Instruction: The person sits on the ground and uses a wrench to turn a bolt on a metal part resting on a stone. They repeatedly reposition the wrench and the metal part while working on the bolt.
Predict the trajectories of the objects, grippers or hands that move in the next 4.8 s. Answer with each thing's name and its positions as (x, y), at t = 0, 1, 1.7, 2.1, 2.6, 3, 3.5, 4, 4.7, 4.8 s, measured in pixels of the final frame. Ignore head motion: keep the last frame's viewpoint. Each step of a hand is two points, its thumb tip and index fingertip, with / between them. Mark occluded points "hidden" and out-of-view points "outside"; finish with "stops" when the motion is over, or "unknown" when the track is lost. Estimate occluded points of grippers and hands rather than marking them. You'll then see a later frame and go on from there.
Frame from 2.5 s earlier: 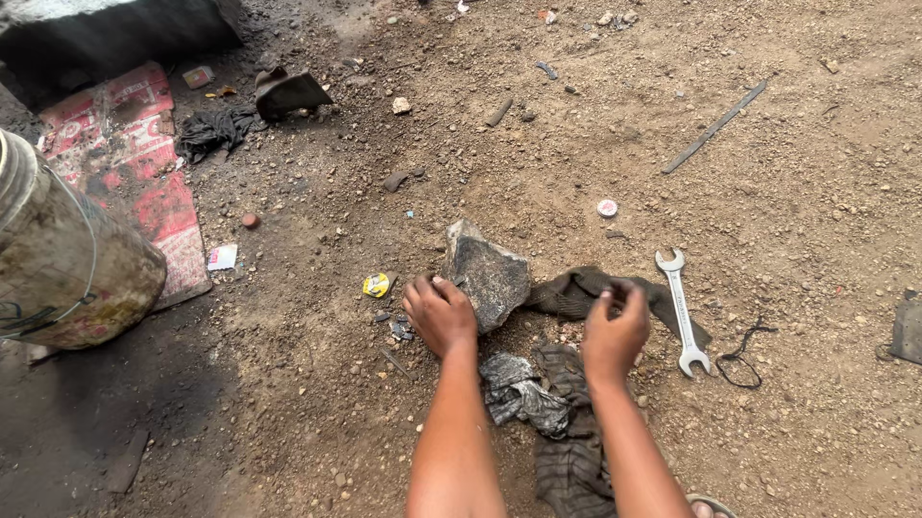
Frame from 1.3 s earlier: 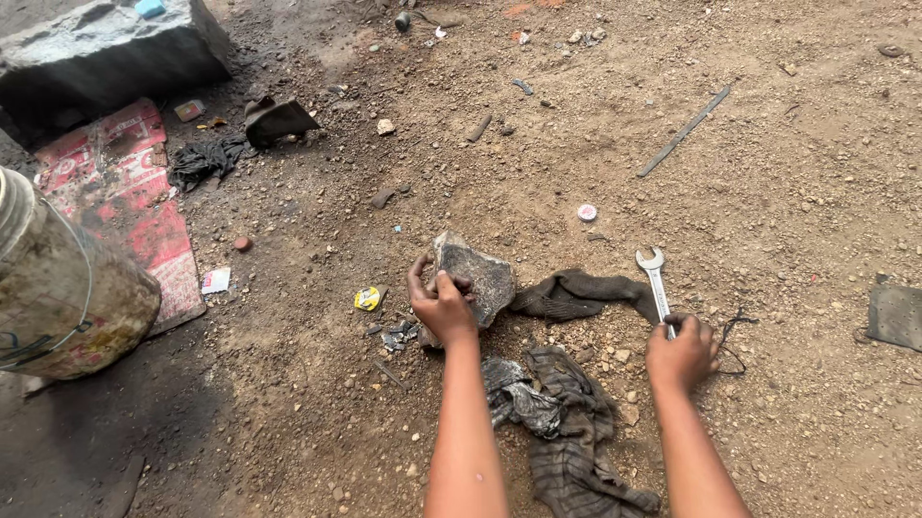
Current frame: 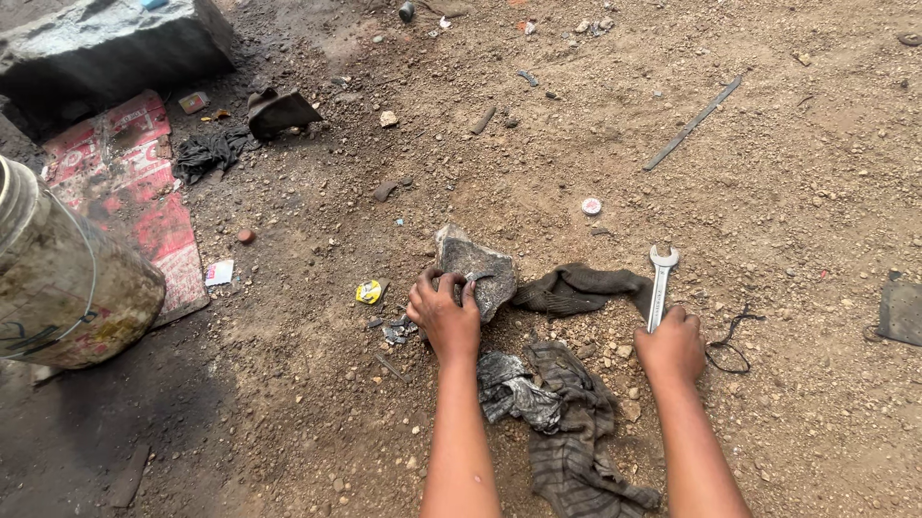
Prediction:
silver open-ended wrench: (657, 302) (551, 227) (493, 293) (489, 297) (494, 305) (491, 307) (498, 312) (499, 318) (496, 329) (496, 328)
left hand: (471, 287)/(463, 285) (413, 286)/(415, 280) (420, 290)/(425, 287) (425, 289)/(431, 289) (435, 289)/(435, 287) (453, 306)/(423, 287) (428, 349)/(414, 322) (372, 363)/(355, 342) (388, 349)/(383, 342) (388, 346)/(383, 343)
right hand: (637, 332)/(674, 316) (557, 282)/(569, 239) (509, 331)/(502, 295) (508, 345)/(502, 299) (504, 340)/(506, 305) (502, 340)/(506, 304) (499, 351)/(508, 319) (502, 357)/(511, 319) (498, 365)/(506, 336) (497, 361)/(506, 333)

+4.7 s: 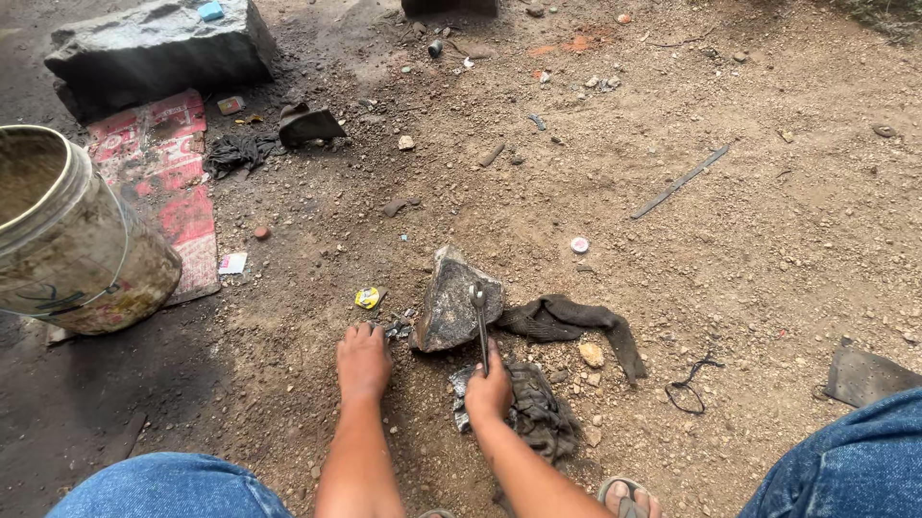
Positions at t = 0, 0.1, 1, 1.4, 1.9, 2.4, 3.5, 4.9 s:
silver open-ended wrench: (483, 334) (483, 333) (529, 326) (530, 284) (478, 305) (488, 331) (501, 318) (519, 275)
left hand: (383, 342)/(379, 335) (383, 339)/(379, 336) (463, 280)/(452, 277) (434, 276)/(421, 263) (385, 300)/(379, 291) (369, 322)/(360, 310) (454, 337)/(446, 338) (457, 332)/(449, 343)
right hand: (481, 367)/(492, 342) (481, 364)/(491, 339) (514, 341)/(510, 336) (521, 304)/(515, 304) (483, 319)/(492, 335) (489, 345)/(502, 361) (496, 334)/(508, 351) (523, 286)/(514, 304)

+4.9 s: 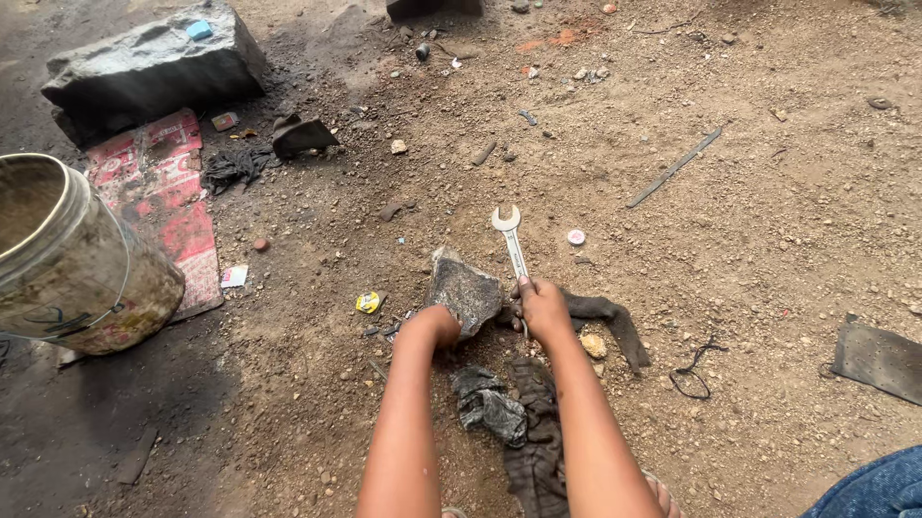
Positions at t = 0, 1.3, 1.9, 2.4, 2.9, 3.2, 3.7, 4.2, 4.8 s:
silver open-ended wrench: (519, 268) (442, 332) (480, 328) (508, 268) (515, 296) stops
left hand: (460, 327)/(453, 338) (356, 277)/(364, 279) (344, 288)/(346, 285) (352, 291)/(354, 292) (346, 302)/(345, 295) (373, 313)/(377, 307) (430, 338)/(420, 308) (422, 329)/(418, 319) (424, 334)/(416, 327)
right hand: (523, 278)/(514, 297) (435, 341)/(452, 352) (477, 335)/(486, 345) (492, 282)/(486, 289) (509, 313)/(516, 317) (514, 308)/(520, 317) (509, 305)/(512, 315) (511, 306)/(517, 306) (511, 310)/(520, 306)

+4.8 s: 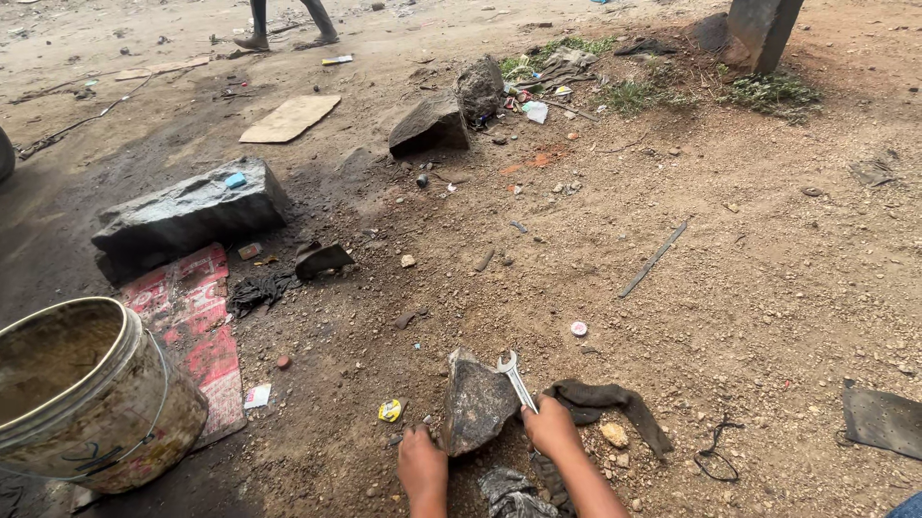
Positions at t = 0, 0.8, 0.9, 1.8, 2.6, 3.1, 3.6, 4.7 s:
silver open-ended wrench: (524, 396) (521, 393) (522, 393) (520, 397) (521, 391) (506, 412) (509, 420) (512, 419)
left hand: (435, 443)/(426, 436) (479, 406)/(477, 402) (477, 404)/(473, 400) (476, 406)/(474, 392) (479, 400)/(475, 393) (481, 402)/(474, 394) (478, 395)/(472, 391) (477, 413)/(470, 392)
right hand: (524, 408)/(532, 403) (522, 413)/(530, 408) (521, 413)/(527, 412) (520, 415)/(527, 409) (528, 408)/(532, 398) (513, 431)/(515, 438) (515, 436)/(519, 450) (517, 434)/(520, 449)

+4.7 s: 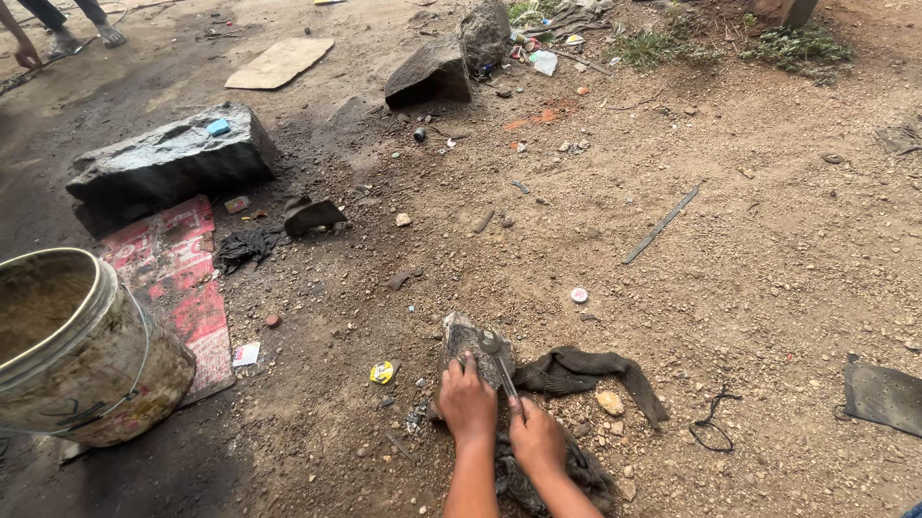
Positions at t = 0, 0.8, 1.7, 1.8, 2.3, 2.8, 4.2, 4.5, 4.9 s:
silver open-ended wrench: (509, 384) (504, 384) (500, 387) (501, 387) (503, 391) (530, 382) (555, 365) stops
small dark curved metal part: (465, 360) (462, 364) (461, 364) (460, 363) (468, 365) (471, 360) (466, 361) (455, 353) (430, 361)
left hand: (473, 377)/(467, 356) (472, 378)/(468, 364) (475, 376)/(468, 357) (474, 377)/(469, 361) (471, 368)/(469, 360) (355, 452)/(340, 449) (470, 368)/(467, 365) (458, 353)/(462, 348) (436, 361)/(435, 350)
right hand: (513, 399)/(516, 413) (509, 398)/(514, 417) (506, 402)/(508, 415) (507, 403)/(509, 415) (510, 405)/(514, 421) (529, 402)/(525, 424) (548, 382)/(536, 399) (550, 384)/(538, 404) (548, 388)/(536, 410)

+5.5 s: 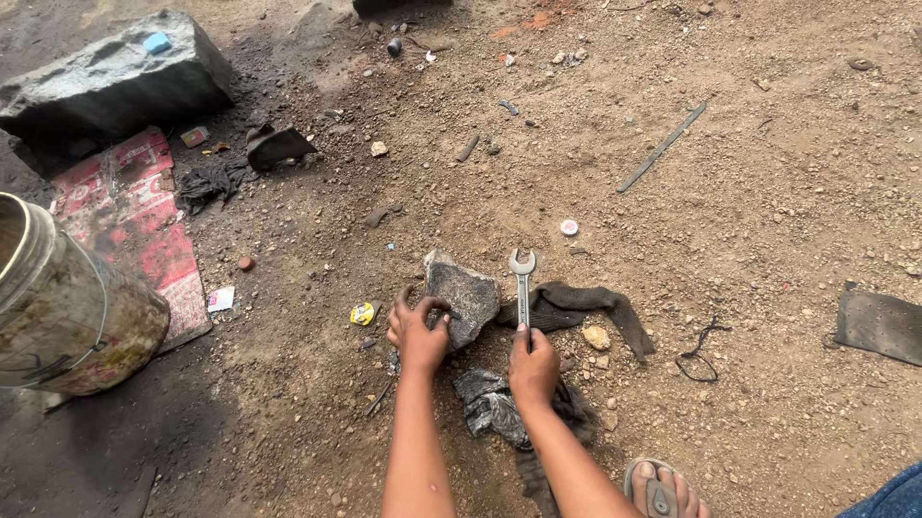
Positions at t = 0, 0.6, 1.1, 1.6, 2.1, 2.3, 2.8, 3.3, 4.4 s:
silver open-ended wrench: (524, 304) (499, 293) (491, 299) (491, 301) (509, 295) (518, 287) (494, 281) (487, 281) (539, 242)
small dark curved metal part: (438, 314) (439, 310) (439, 308) (439, 303) (443, 288) (452, 294) (449, 291) (449, 289) (441, 292)
left hand: (450, 319)/(450, 310) (455, 314)/(447, 298) (459, 306)/(447, 304) (452, 299)/(442, 297) (447, 297)/(413, 284) (452, 302)/(414, 285) (452, 295)/(372, 284) (453, 294)/(373, 286) (329, 242)/(375, 245)
right hand: (519, 327)/(510, 348) (498, 314)/(498, 333) (495, 316)/(497, 329) (500, 318)/(509, 329) (515, 309)/(513, 323) (526, 305)/(525, 323) (501, 299)/(505, 319) (492, 302)/(496, 321) (540, 263)/(534, 288)

